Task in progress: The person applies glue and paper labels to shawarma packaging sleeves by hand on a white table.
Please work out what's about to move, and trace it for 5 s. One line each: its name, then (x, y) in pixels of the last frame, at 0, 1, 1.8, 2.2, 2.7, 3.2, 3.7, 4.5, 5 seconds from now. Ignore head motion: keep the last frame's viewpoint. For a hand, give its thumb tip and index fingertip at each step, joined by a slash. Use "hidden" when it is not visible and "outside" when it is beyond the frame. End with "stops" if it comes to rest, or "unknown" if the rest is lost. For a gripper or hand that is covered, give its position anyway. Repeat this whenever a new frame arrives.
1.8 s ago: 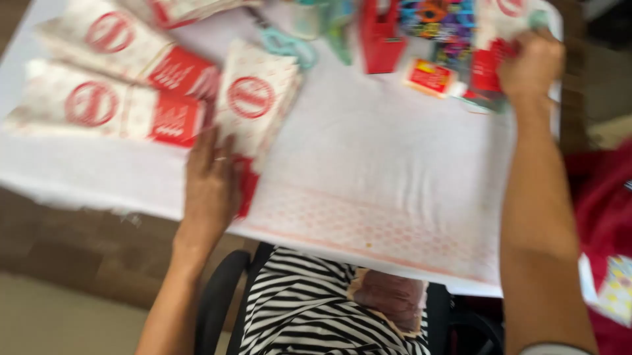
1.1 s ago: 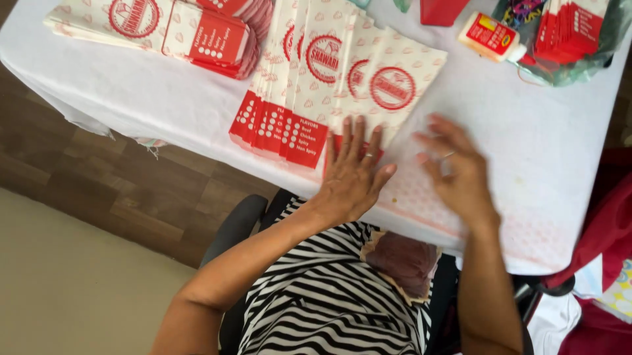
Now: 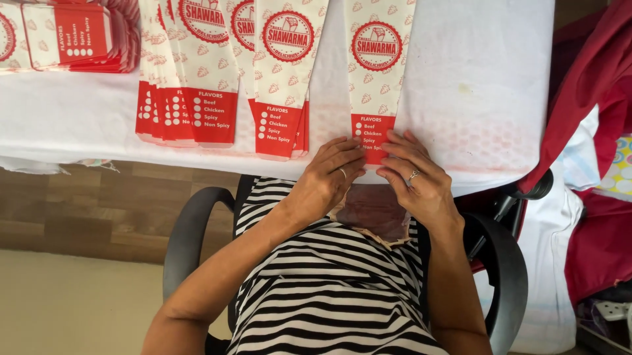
red and white shawarma sleeve: (376, 69) (378, 70) (522, 76) stops
red and white shawarma sleeve: hidden hidden (388, 69) (393, 70) (392, 74) (416, 70) (477, 76) stops
red and white shawarma sleeve: hidden hidden hidden hidden hidden hidden hidden (355, 64) (374, 66)
left hand: (366, 169)/(366, 164) (362, 159)/(368, 159) (389, 134)/(402, 113) (387, 172)/(385, 165) (381, 161)/(382, 155) (396, 163)/(415, 136) (456, 163)/(476, 139) (351, 115)/(351, 86) (322, 126)/(330, 109)
right hand: (375, 167)/(379, 160) (369, 154)/(365, 141) (419, 164)/(419, 150) (394, 169)/(396, 161) (394, 161)/(404, 159) (483, 158)/(492, 144) (509, 161)/(517, 147) (420, 157)/(419, 143) (371, 167)/(372, 151)

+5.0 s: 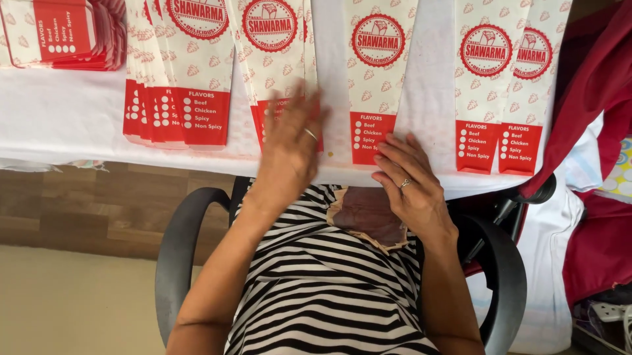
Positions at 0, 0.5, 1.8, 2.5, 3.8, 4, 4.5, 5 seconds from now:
red and white shawarma sleeve: (376, 67) (379, 68) (444, 75) stops
red and white shawarma sleeve: hidden hidden hidden (364, 61) (370, 70) (371, 69) (373, 68) (402, 68)
left hand: (321, 129)/(330, 112) (370, 170)/(369, 165) (424, 169)/(439, 144) (374, 136)/(378, 104) (359, 160)/(359, 155) (355, 160)/(359, 155) (360, 161)/(373, 141) (383, 166)/(400, 146)
right hand: (372, 173)/(373, 157) (378, 169)/(381, 164) (465, 164)/(479, 151) (383, 162)/(386, 144) (374, 160)/(381, 160) (383, 164)/(382, 159) (420, 161)/(416, 148) (432, 166)/(444, 150)

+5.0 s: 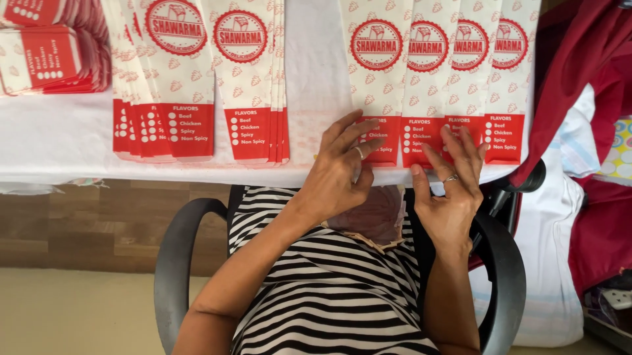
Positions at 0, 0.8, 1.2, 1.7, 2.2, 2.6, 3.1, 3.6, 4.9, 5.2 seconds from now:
large stack of shawarma sleeves: (165, 61) (165, 61) (165, 61) (165, 61) (165, 61) (165, 61) (165, 61) (158, 71) (151, 86) (151, 86)
small stack of shawarma sleeves: (248, 63) (248, 63) (248, 63) (248, 63) (248, 63) (251, 73) (268, 69) (184, 72) hidden hidden
left hand: (367, 165)/(381, 144) (350, 130)/(346, 99) (342, 168)/(332, 156) (334, 170)/(330, 164) (331, 161)/(331, 158) (275, 141)/(282, 140) (290, 121)/(228, 74) (175, 112)/(161, 100) (296, 149)/(298, 137) (304, 179)/(300, 165)
right hand: (414, 162)/(424, 145) (373, 163)/(375, 144) (341, 171)/(344, 156) (345, 170)/(348, 165) (344, 161)/(349, 159) (347, 164)/(344, 152) (347, 164)/(341, 153) (347, 166)/(341, 155) (350, 168)/(335, 154) (313, 179)/(311, 167)

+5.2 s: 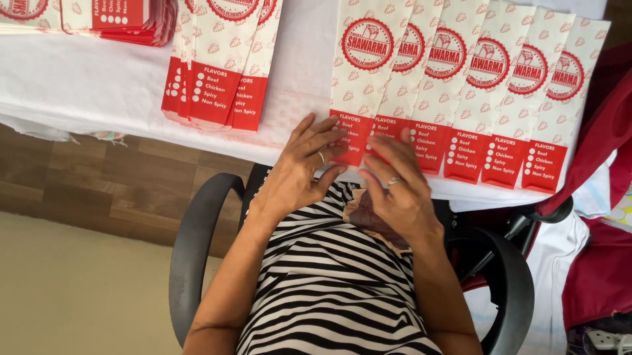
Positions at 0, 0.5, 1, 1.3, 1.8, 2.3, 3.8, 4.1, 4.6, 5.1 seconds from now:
large stack of shawarma sleeves: (223, 46) (223, 46) (223, 46) (223, 46) (223, 46) (225, 41) (202, 45) stops
left hand: (350, 167)/(349, 153) (343, 161)/(342, 155) (343, 149)/(342, 144) (337, 149)/(347, 140) (332, 150)/(343, 138) (263, 94)/(228, 67) (312, 134)/(307, 122) (300, 156)/(293, 145) (296, 141)/(291, 135) (291, 142)/(296, 128)
right hand: (360, 169)/(362, 157) (349, 163)/(358, 154) (353, 153)/(360, 152) (361, 154)/(360, 149) (378, 157)/(382, 147) (350, 161)/(354, 143) (336, 158)/(335, 141) (304, 157)/(310, 149) (307, 143)/(316, 144) (379, 133)/(374, 121)

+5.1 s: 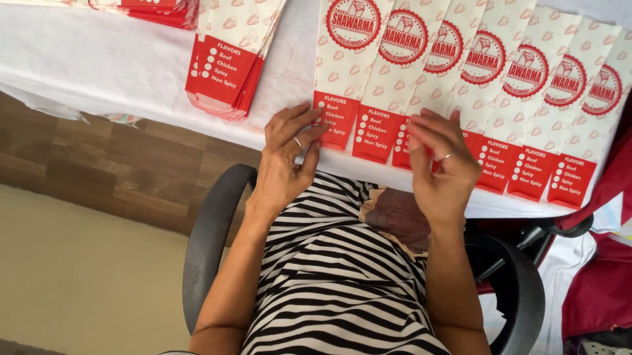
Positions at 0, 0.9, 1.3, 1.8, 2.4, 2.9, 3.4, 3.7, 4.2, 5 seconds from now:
red and white shawarma sleeve: hidden hidden (292, 36) (304, 37) (301, 42) (303, 45) (301, 45) (304, 38) (316, 29) (316, 29)
large stack of shawarma sleeves: (237, 35) (238, 29) (235, 13) stops
left hand: (320, 140)/(327, 127) (233, 74)/(238, 72) (319, 119)/(296, 99) (283, 127)/(284, 117) (271, 131)/(272, 122) (271, 121)/(272, 119) (266, 125)/(276, 120) (272, 129)/(283, 122) (386, 121)/(405, 113) (531, 157)/(533, 156)
right hand: (413, 137)/(410, 125) (368, 157)/(376, 143) (367, 156)/(375, 138) (327, 149)/(330, 133) (282, 137)/(288, 132) (295, 129)/(298, 130) (295, 133)/(296, 129) (303, 137)/(301, 130) (574, 158)/(576, 153) (630, 84)/outside

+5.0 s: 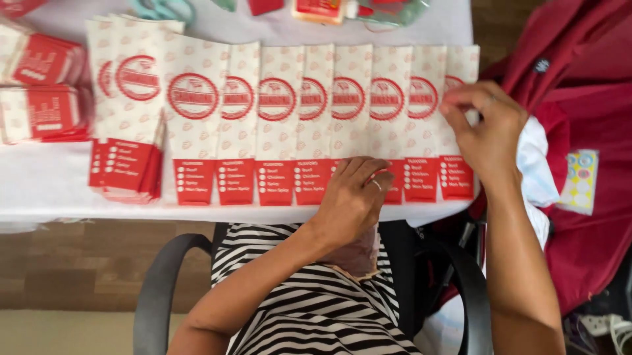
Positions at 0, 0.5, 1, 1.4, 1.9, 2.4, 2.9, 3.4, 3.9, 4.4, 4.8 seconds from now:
white glue bottle with red nozzle: (324, 9) (325, 4) (543, 98) (561, 195) (545, 195) (548, 203) (557, 206) (530, 200) (533, 200) (524, 199) (477, 198)
left hand: (386, 179)/(389, 177) (326, 166)/(329, 161) (425, 187)/(432, 176) (445, 187)/(454, 186) (447, 202)/(454, 183) (447, 200)/(454, 182) (464, 199)/(454, 180) (440, 183)/(453, 183) (435, 176)/(448, 181) (417, 194)/(415, 186) (412, 206)/(419, 182)
right hand: (444, 102)/(448, 102) (341, 16)/outside (540, 106)/(565, 85) (544, 201)/(570, 195) (530, 206)/(556, 204) (536, 212)/(560, 208) (544, 209)/(563, 216) (513, 208)/(537, 205) (520, 208)/(542, 211) (512, 208)/(533, 202) (462, 207)/(482, 205)

